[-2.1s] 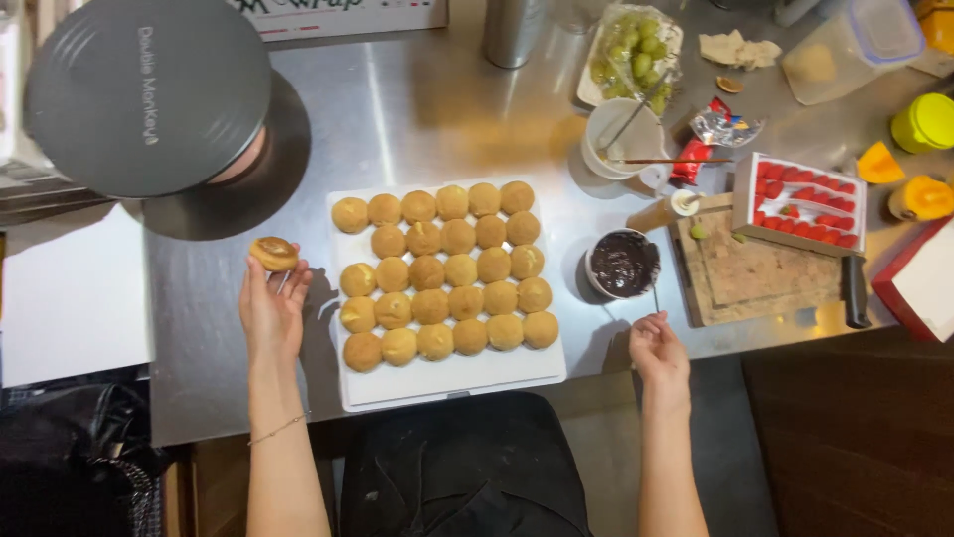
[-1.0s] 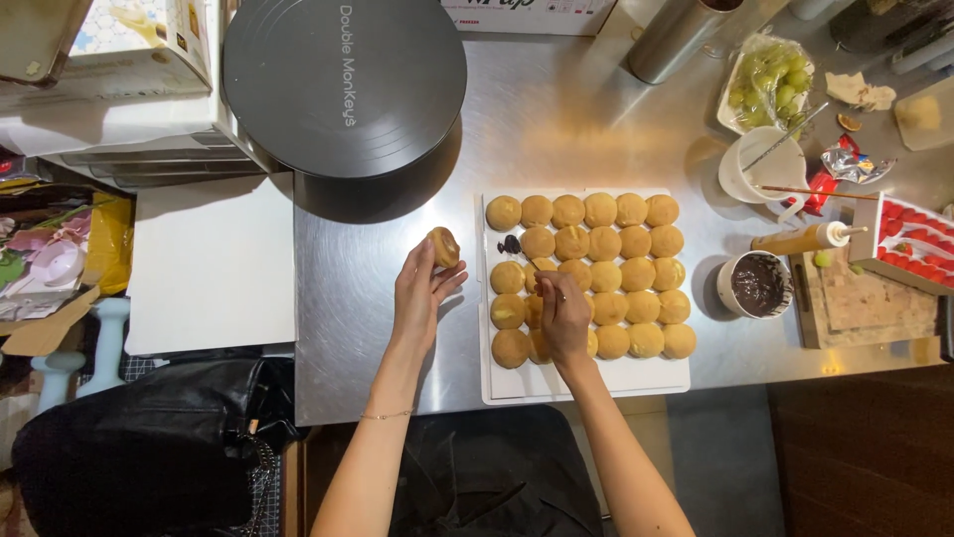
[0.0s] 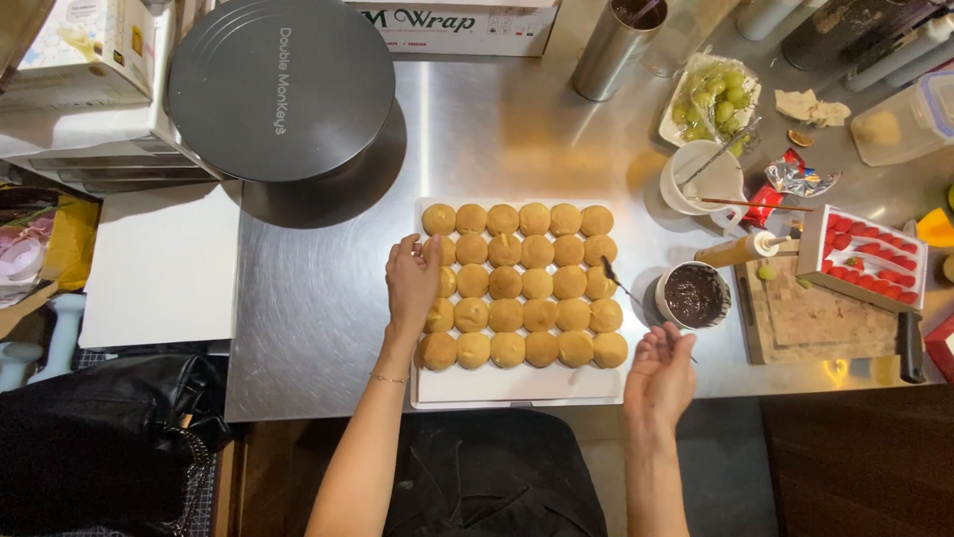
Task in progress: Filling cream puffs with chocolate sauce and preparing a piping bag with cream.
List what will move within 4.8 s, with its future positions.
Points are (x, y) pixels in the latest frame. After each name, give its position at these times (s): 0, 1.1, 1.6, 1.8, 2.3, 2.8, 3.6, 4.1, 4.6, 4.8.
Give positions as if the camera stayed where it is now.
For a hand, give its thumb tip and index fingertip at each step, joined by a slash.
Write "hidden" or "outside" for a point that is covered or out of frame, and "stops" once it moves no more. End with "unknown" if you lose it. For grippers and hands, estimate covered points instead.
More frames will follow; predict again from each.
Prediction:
long metal spoon: (638, 304) (706, 303) (657, 291) (492, 292) (410, 292) (443, 280) (576, 288) (718, 316) (707, 305) (724, 302)
golden cream puff: (443, 251) (418, 233) stops
golden cream puff: (444, 282) (444, 265) (380, 232) (347, 260) (331, 274) (353, 257) (422, 276) (412, 270) stops
golden cream puff: (440, 315) (440, 315) (440, 315) (440, 315) (440, 315) (440, 315) (440, 315) (440, 315) (418, 299) (419, 302)
left hand: (441, 241)/(423, 236) (464, 277)/(445, 252) (372, 243)/(399, 232) (321, 266)/(359, 252) (310, 276)/(337, 271) (337, 264)/(350, 255) (430, 283)/(409, 264) (417, 268)/(398, 264) (437, 311)/(411, 280) (440, 318)/(412, 287)
right hand: (692, 335)/(665, 325) (732, 341)/(727, 330) (706, 321)/(685, 313) (538, 303)/(518, 301) (420, 315)/(418, 307) (459, 299)/(454, 294) (629, 325)/(607, 315) (765, 352)/(734, 332) (716, 316)/(707, 310) (755, 318)/(730, 312)

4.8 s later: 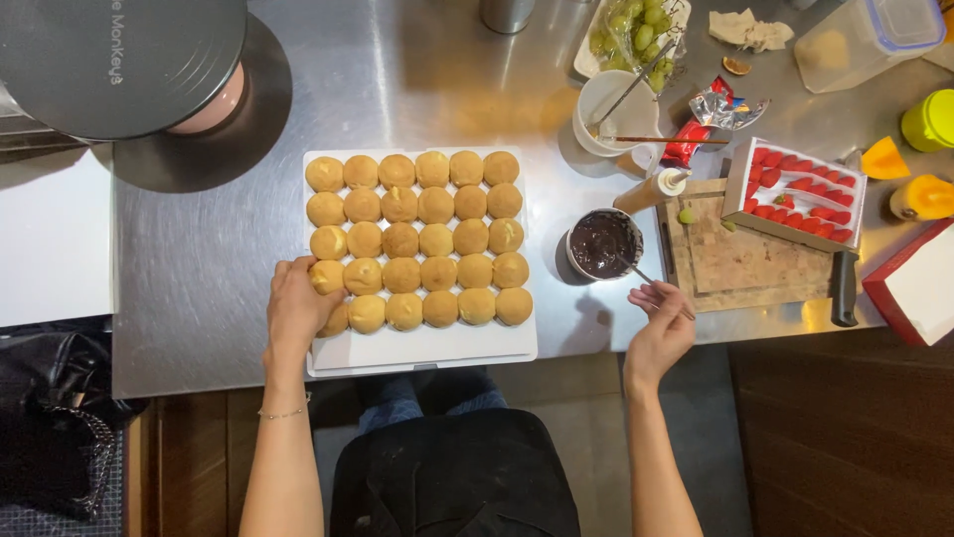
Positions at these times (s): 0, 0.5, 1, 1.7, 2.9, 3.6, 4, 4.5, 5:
long metal spoon: (641, 274) (643, 265) (327, 298) (263, 304) (481, 294) (575, 270) (624, 275) (625, 276) (266, 344)
golden cream puff: (326, 276) (337, 260) (245, 255) (261, 275) (344, 264) (317, 269) stops
golden cream puff: (335, 318) (335, 318) (335, 318) (335, 318) (335, 318) (312, 303) (315, 305) (310, 305) (179, 306)
left hand: (345, 293)/(315, 261) (339, 276)/(306, 251) (172, 271)/(219, 257) (155, 273)/(210, 266) (308, 269)/(295, 254) (324, 325)/(277, 285) (320, 322)/(289, 288) (313, 319)/(283, 291) (99, 328)/(169, 297)
right hand: (668, 292)/(648, 285) (640, 298)/(643, 289) (374, 313)/(362, 309) (276, 331)/(269, 324) (530, 328)/(509, 318) (582, 284)/(580, 277) (663, 300)/(641, 285) (635, 312)/(631, 301) (297, 366)/(291, 359)

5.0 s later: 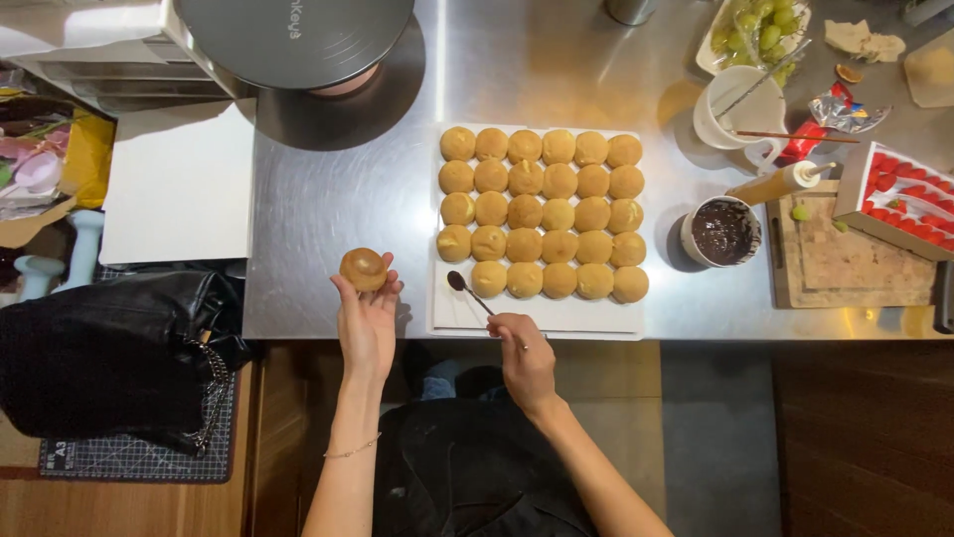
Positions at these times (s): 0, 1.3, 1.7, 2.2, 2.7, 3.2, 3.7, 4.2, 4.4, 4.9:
long metal spoon: (480, 301) (498, 300) (579, 291) (774, 283) (756, 267) (745, 278) (771, 277) (514, 309) stops
golden cream puff: (362, 268) (407, 288) (459, 282) stops
golden cream puff: (489, 279) (489, 279) (489, 279) (489, 279) (503, 286) (507, 283) (462, 248) (394, 277) (384, 281) (396, 282)
left hand: (333, 278)/(373, 257) (410, 299)/(388, 270) (475, 298)/(443, 262) (490, 295)/(463, 264) (536, 303)/(508, 267) (532, 294)/(512, 266) (468, 250)/(472, 238) (396, 285)/(391, 259) (389, 289)/(378, 261) (413, 300)/(387, 264)
right hand: (511, 323)/(502, 316) (548, 320)/(530, 316) (622, 311)/(605, 308) (821, 318)/(792, 304) (772, 278)/(759, 274) (775, 310)/(764, 297) (791, 309)/(784, 301) (527, 338)/(525, 330) (513, 339)/(512, 330) (517, 334)/(515, 325)

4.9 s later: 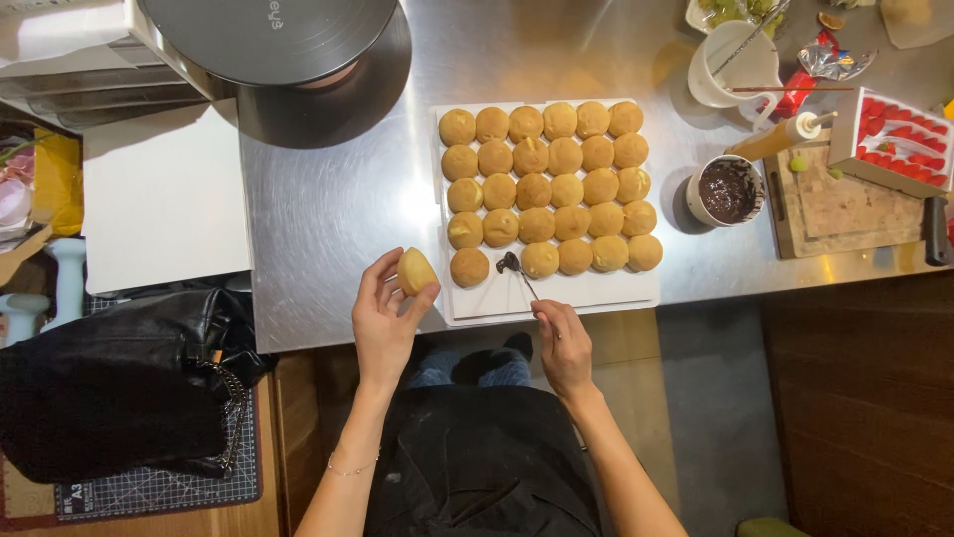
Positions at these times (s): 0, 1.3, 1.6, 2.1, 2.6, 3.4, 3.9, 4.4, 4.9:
long metal spoon: (529, 285) (680, 260) (712, 262) (766, 216) (780, 231) (647, 276) (587, 275) (599, 276) (602, 277)
golden cream puff: (416, 272) (543, 265) (561, 255) stops
golden cream puff: (540, 260) (540, 260) (540, 260) (540, 260) (544, 258) (482, 252) (470, 251) (488, 251) (532, 261)
left hand: (435, 288)/(403, 254) (533, 291)/(531, 256) (535, 288)/(511, 250) (551, 280)/(516, 245) (577, 268)/(554, 229) (500, 243)/(503, 235) (492, 254)/(473, 229) (519, 266)/(491, 233) (554, 281)/(532, 237)
right hand: (543, 312)/(540, 304) (728, 288)/(708, 283) (767, 294)/(744, 285) (785, 225)/(771, 221) (826, 253)/(800, 242) (702, 292)/(676, 286) (596, 307)/(596, 297) (609, 305)/(606, 296) (649, 298)/(630, 295)

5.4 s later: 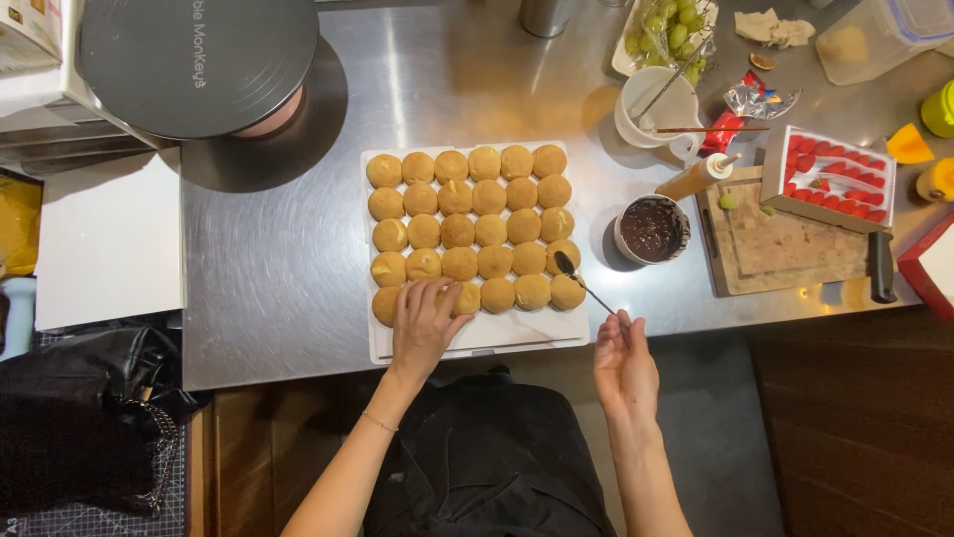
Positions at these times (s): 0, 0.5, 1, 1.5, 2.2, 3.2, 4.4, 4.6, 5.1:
long metal spoon: (592, 292) (691, 257) (688, 254) (679, 250) (501, 304) (538, 310) (693, 276) (651, 263) (680, 261)
golden cream puff: (498, 295) (498, 295) (498, 296) (496, 291) (378, 279) (394, 292) (485, 300) stops
left hand: (470, 316)/(455, 284) (470, 320)/(457, 288) (510, 308)/(475, 280) (504, 304)/(473, 276) (378, 285)/(378, 258) (414, 308)/(391, 273) (490, 320)/(481, 283) (516, 322)/(495, 280) (532, 306)/(505, 276)
right hand: (642, 320)/(620, 314) (722, 275)/(705, 266) (711, 261)/(690, 255) (703, 281)/(696, 271) (513, 332)/(512, 323) (562, 323)/(548, 317) (734, 295)/(705, 284) (674, 271)/(666, 267) (720, 275)/(696, 267)

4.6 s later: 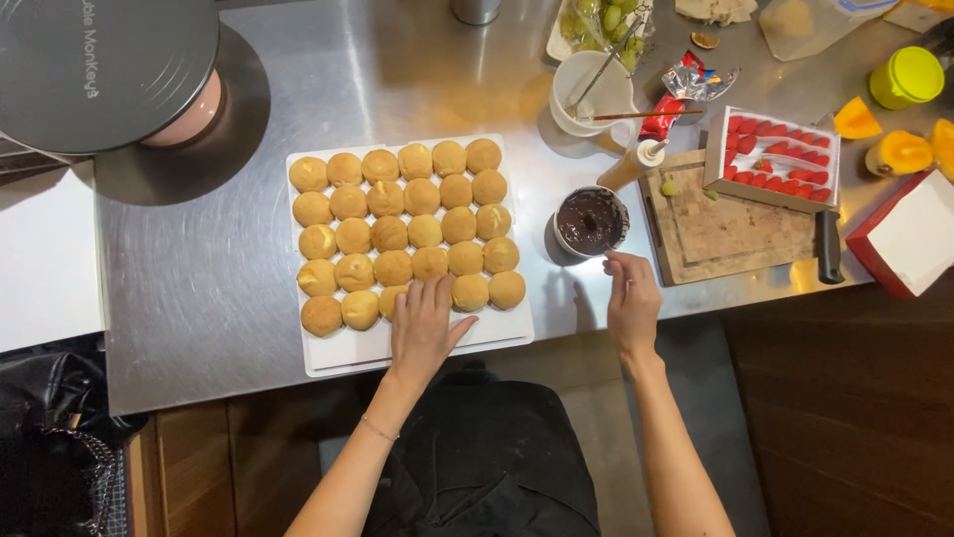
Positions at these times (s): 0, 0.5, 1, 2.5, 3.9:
long metal spoon: (604, 254) (641, 250) (611, 277) (519, 295) (601, 250)
golden cream puff: (470, 292) (475, 289) (399, 267) (402, 291) hidden
left hand: (471, 318)/(446, 277) (489, 302)/(458, 272) (400, 272)/(402, 252) (425, 313)/(394, 271) (529, 305)/(497, 272)
right hand: (626, 261)/(619, 257) (680, 263)/(656, 256) (658, 297)/(634, 289) (569, 318)/(549, 311) (614, 257)/(607, 253)

